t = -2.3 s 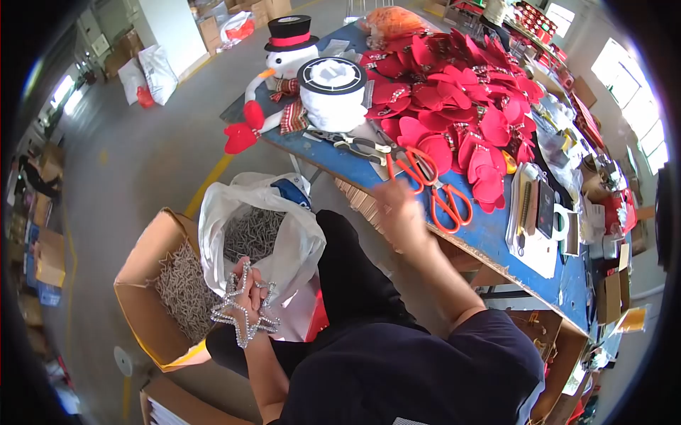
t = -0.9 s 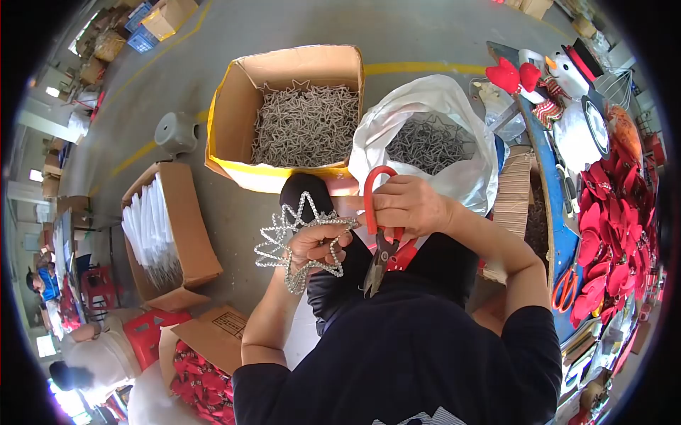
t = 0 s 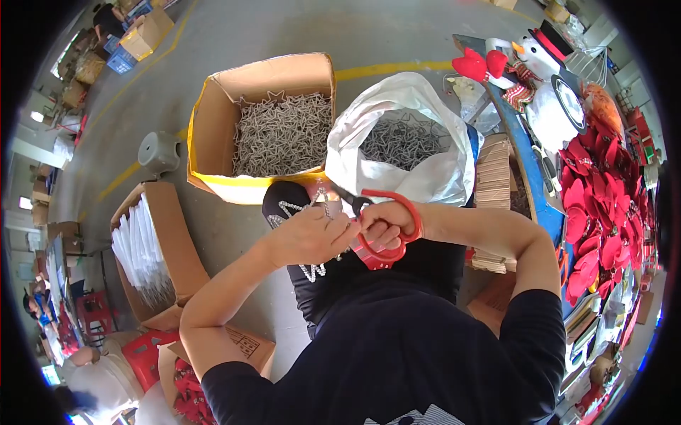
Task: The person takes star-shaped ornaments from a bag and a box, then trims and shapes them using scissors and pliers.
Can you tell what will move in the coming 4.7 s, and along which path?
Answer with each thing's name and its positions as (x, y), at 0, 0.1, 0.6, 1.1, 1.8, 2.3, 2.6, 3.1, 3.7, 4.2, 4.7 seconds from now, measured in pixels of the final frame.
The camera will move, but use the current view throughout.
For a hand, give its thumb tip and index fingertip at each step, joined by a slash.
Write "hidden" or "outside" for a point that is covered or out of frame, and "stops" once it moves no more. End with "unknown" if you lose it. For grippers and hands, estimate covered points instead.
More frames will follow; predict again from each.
red-handled scissors: (378, 216) (373, 217) (363, 245) (369, 250) (377, 244) (374, 241) (373, 242) (373, 242) (381, 235) (381, 236) (373, 235)
bunch of silver beaded stars: (309, 236) (311, 243) (294, 261) (305, 262) (309, 257) (310, 255) (311, 256) (313, 257) (311, 262) (308, 258) (318, 263)
left hand: (342, 238)/(355, 224) (330, 246)/(347, 227) (310, 227)/(313, 217) (325, 234)/(328, 226) (329, 234)/(333, 230) (332, 224)/(335, 219) (334, 225)/(336, 219) (336, 226)/(339, 220) (341, 242)/(345, 235) (350, 258)/(356, 257) (356, 260)/(361, 258)
right hand: (362, 222)/(380, 223) (357, 226)/(366, 239) (357, 250)/(368, 244) (356, 255)/(369, 261) (366, 251)/(379, 260) (366, 245)/(375, 251) (367, 246)/(379, 247) (368, 247)/(381, 240) (377, 240)/(376, 221) (375, 233)/(368, 218) (375, 239)/(374, 229)

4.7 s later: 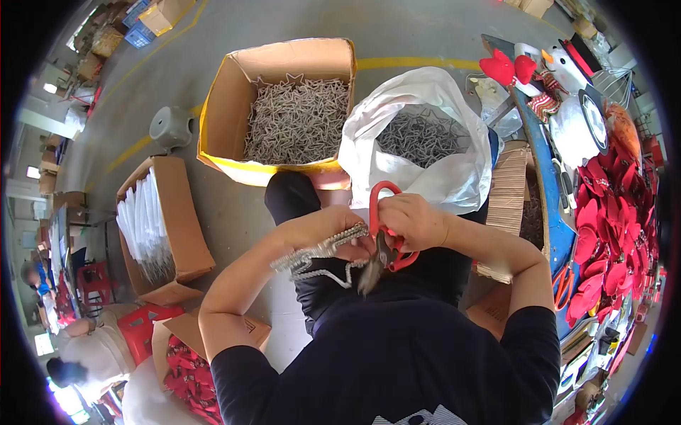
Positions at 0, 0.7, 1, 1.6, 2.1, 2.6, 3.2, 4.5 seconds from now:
red-handled scissors: (383, 234) (413, 187) (392, 224) (394, 241) (394, 242) (402, 221) (377, 229) (393, 234)
bunch of silver beaded stars: (322, 256) (316, 225) (322, 240) (334, 251) (325, 250) (326, 250) (327, 255) (327, 262)
left hand: (362, 257)/(368, 255) (341, 199)/(345, 187) (354, 218)/(356, 215) (362, 234)/(361, 231) (366, 248)/(365, 245) (357, 236)/(355, 233) (361, 238)/(363, 241) (374, 263)/(381, 256)
right hand: (384, 237)/(384, 227) (394, 188)/(394, 198) (387, 226)/(396, 222) (385, 246)/(395, 255) (388, 246)/(394, 237) (393, 227)/(397, 218) (382, 227)/(380, 218) (393, 233)/(384, 222)

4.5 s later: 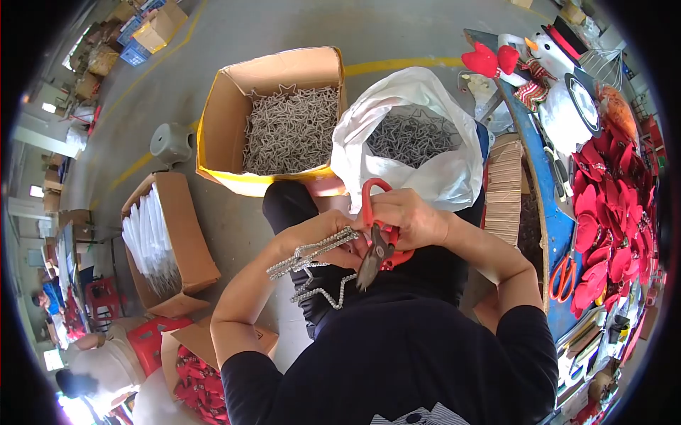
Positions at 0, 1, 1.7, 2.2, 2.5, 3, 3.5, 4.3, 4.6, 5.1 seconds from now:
red-handled scissors: (378, 234) (387, 216) (382, 229) (381, 229) (387, 214) (381, 231) (380, 241) (394, 232) (388, 221) (387, 224)
bunch of silver beaded stars: (316, 265) (315, 220) (306, 247) (317, 251) (321, 256) (307, 254) (312, 254) (323, 261) (323, 263) (327, 267)
left hand: (362, 264)/(369, 256) (351, 216)/(344, 219) (351, 261)/(355, 256) (364, 274)/(370, 270) (345, 235)/(342, 231) (344, 244)/(344, 238) (353, 254)/(359, 246) (362, 272)/(368, 268) (361, 282)/(370, 274) (363, 291)/(369, 286)
right hand: (378, 233)/(366, 223) (372, 228)/(384, 235) (372, 218)/(363, 210) (377, 226)/(375, 220) (371, 236)/(376, 237) (374, 241)/(383, 227) (373, 245)/(388, 240) (377, 247)/(377, 248) (365, 240)/(361, 238) (364, 243)/(369, 250)

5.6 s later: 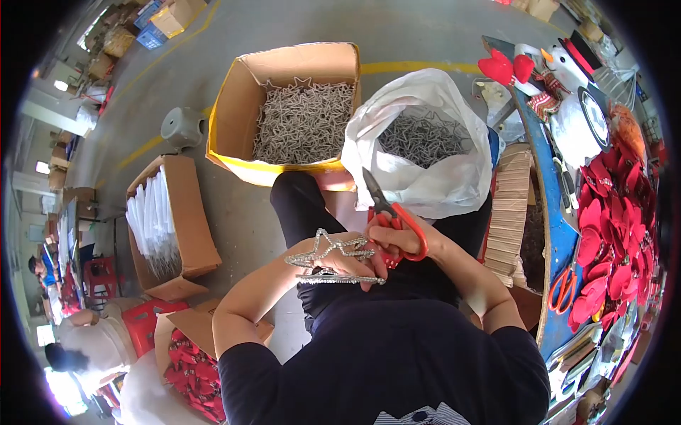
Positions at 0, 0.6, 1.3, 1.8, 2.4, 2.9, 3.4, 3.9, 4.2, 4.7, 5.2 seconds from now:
red-handled scissors: (389, 218) (427, 206) (579, 246) (577, 249) stops
bunch of silver beaded stars: (332, 259) (283, 165) (268, 94) (276, 85) hidden hidden hidden hidden hidden hidden hidden
bunch of silver beaded stars: hidden hidden hidden hidden hidden (424, 136) (433, 129) (421, 135) (423, 131) (422, 133) (403, 137)
left hand: (373, 280)/(380, 276) (266, 147)/(267, 140) (260, 87)/(259, 89) (268, 85)/(271, 97) (357, 36)/outside (368, 110)/(366, 93) (425, 143)/(402, 115) (409, 132)/(405, 141) (402, 132)/(398, 127) (405, 136)/(405, 127) (372, 121)/(381, 130)
right hand: (370, 231)/(373, 238) (417, 210)/(429, 199) (573, 246)/(581, 246) (541, 163)/(545, 155) (416, 159)/(416, 150) (431, 136)/(439, 121) (446, 125)/(452, 114) (444, 128)/(437, 118) (445, 124)/(437, 121) (450, 123)/(445, 118) (432, 121)/(425, 118)

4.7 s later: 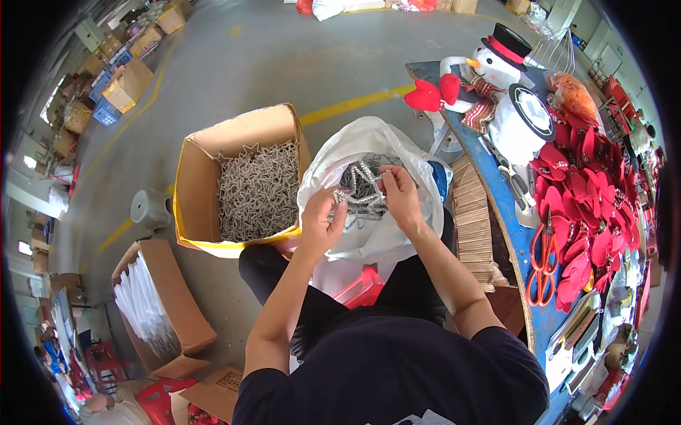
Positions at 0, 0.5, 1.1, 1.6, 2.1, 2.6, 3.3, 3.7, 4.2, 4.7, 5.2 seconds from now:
bunch of silver beaded stars: (360, 193) (344, 201) (335, 205) (329, 207) (327, 197) (251, 191) (217, 183) (220, 183) (228, 191) (220, 219) (224, 212)
left hand: (343, 203)/(342, 194) (312, 195)/(323, 199) (304, 200)/(318, 201) (301, 202)/(314, 204) (292, 198)/(299, 192) (227, 205)/(235, 203) (196, 200)/(197, 192) (201, 193)/(203, 181) (195, 192)/(196, 189) (218, 224)/(221, 226) (223, 213)/(225, 216)
right hand: (385, 173)/(380, 169) (367, 179)/(361, 175) (358, 181)/(356, 174) (350, 186)/(348, 184) (355, 179)/(351, 173) (282, 172)/(281, 170) (242, 167)/(246, 159) (235, 171)/(236, 160) (258, 177)/(261, 169) (284, 174)/(296, 165) (265, 199)/(272, 207)

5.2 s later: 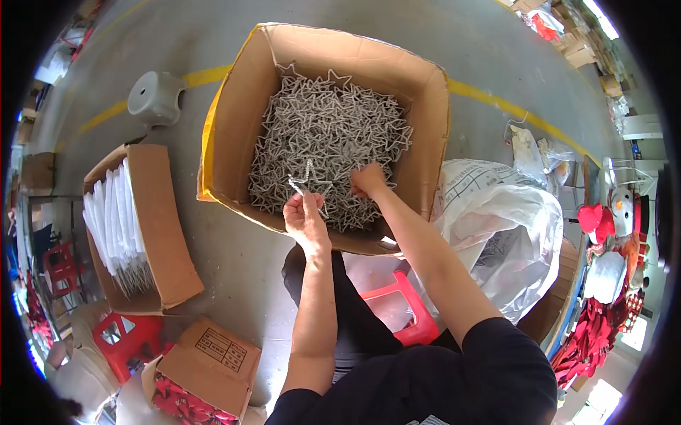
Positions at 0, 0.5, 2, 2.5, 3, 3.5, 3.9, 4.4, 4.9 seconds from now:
red-handled scissors: (556, 355) (556, 355) (556, 355) (556, 355) (557, 359) (504, 375) (468, 350) (470, 362) (401, 304)
bunch of silver beaded stars: (308, 188) (415, 199) (524, 342) (550, 328) (541, 321) (509, 340) (424, 382) (400, 393) (310, 417)
left hand: (306, 192)/(305, 195) (380, 233)/(388, 217) (525, 345)/(517, 343) (551, 334)/(543, 326) (552, 323)/(539, 312) (525, 340)/(513, 331) (460, 374)/(442, 368) (437, 385)/(432, 367) (335, 416)/(332, 390)
right hand: (352, 172)/(356, 185) (455, 217)/(440, 225) (527, 342)/(534, 331) (582, 330)/(583, 331) (554, 362)/(555, 364) (489, 389)/(520, 357) (465, 361)/(488, 345) (464, 370)/(485, 357) (396, 313)/(390, 308)

